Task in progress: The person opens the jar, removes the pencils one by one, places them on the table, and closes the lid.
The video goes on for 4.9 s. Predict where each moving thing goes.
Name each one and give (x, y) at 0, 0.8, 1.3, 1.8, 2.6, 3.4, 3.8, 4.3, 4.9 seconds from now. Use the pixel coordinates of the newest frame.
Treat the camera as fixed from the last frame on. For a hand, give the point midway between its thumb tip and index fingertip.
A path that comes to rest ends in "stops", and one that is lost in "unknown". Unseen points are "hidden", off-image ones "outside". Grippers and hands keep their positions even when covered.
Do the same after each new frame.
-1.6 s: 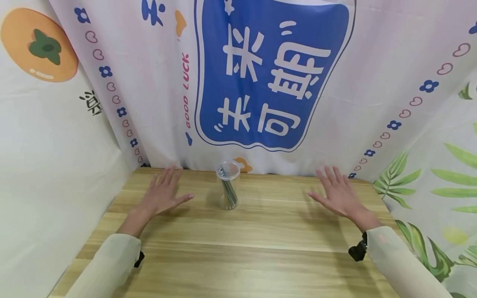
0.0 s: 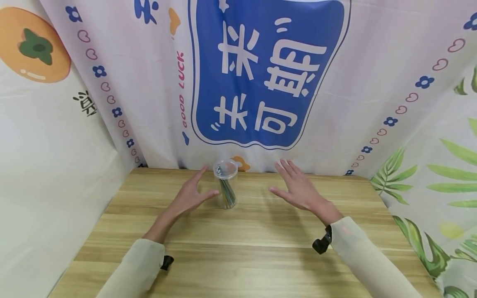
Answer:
left hand: (207, 178) (214, 177) stops
right hand: (266, 176) (243, 173) (231, 168) (224, 168) stops

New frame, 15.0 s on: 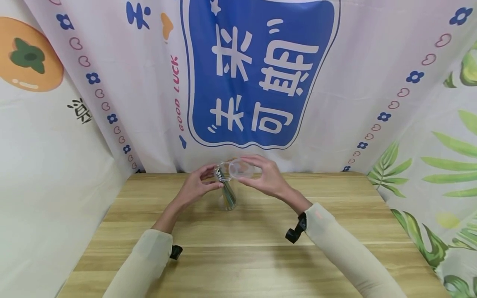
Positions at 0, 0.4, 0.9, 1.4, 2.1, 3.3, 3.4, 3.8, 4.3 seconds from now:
clear round plastic lid: (241, 169) (251, 178) (253, 200) (247, 215) (240, 225) stops
right hand: (233, 170) (244, 179) (247, 201) (239, 216) (233, 222) (235, 205) (235, 201) (234, 189) (231, 177)

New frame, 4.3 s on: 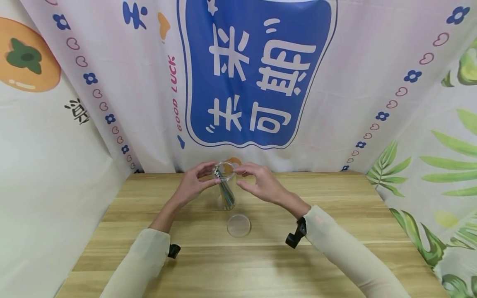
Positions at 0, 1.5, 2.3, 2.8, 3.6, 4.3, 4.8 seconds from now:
teal pencil: hidden hidden hidden hidden hidden (226, 173) (231, 165)
right hand: (229, 177) (212, 167) (211, 170) (212, 170) (212, 168) (220, 153) (229, 146)

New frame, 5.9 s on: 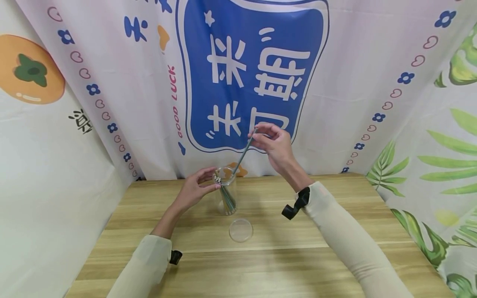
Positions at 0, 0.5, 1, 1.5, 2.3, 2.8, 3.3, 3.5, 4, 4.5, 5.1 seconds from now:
teal pencil: (244, 153) (258, 142) (274, 152) (280, 174) (275, 207) (274, 217) (272, 223) (272, 225) (271, 230) stops
right hand: (247, 131) (267, 120) (281, 127) (279, 148) (269, 180) (267, 189) (265, 196) (264, 199) (261, 205) stops

